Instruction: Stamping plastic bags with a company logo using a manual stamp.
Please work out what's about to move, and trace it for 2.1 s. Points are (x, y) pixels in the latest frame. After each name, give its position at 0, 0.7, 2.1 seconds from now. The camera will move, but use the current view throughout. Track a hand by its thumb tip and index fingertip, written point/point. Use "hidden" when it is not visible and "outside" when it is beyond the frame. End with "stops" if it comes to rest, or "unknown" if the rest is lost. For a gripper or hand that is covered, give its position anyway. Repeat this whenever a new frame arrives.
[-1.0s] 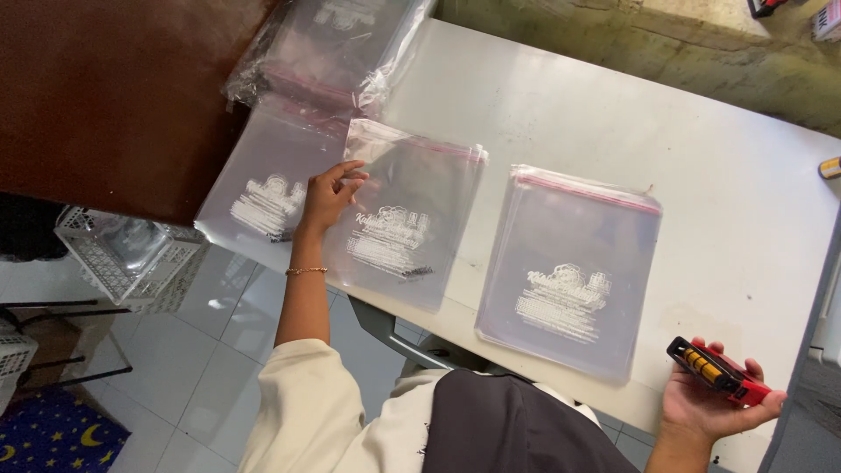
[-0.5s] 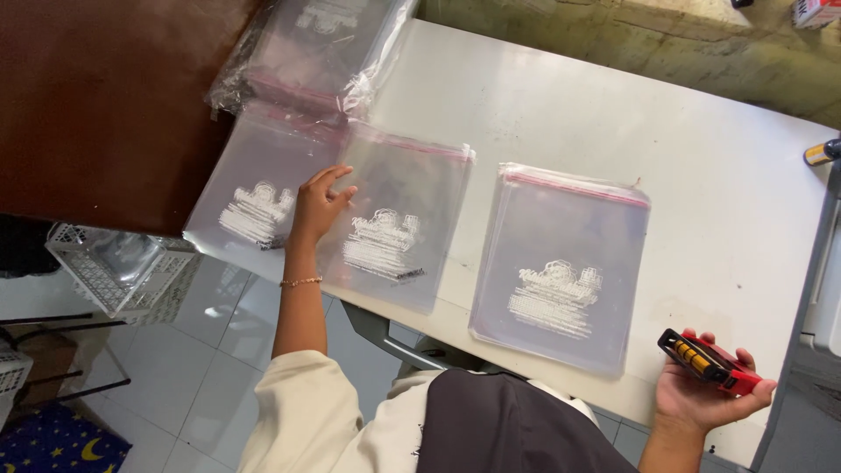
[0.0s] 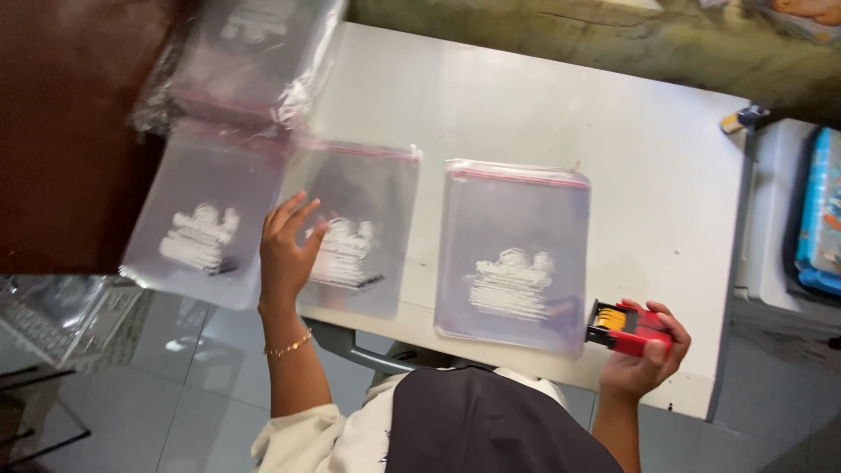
red and black self-inking stamp: (628, 330) (565, 319) (563, 320)
clear plastic bag with white logo: (514, 258) (514, 258) (533, 258)
left hand: (326, 228)/(318, 204) (493, 215)/(468, 180) (488, 217)/(486, 203)
right hand: (656, 339)/(660, 317) (529, 321)/(557, 300) (530, 323)/(554, 305)

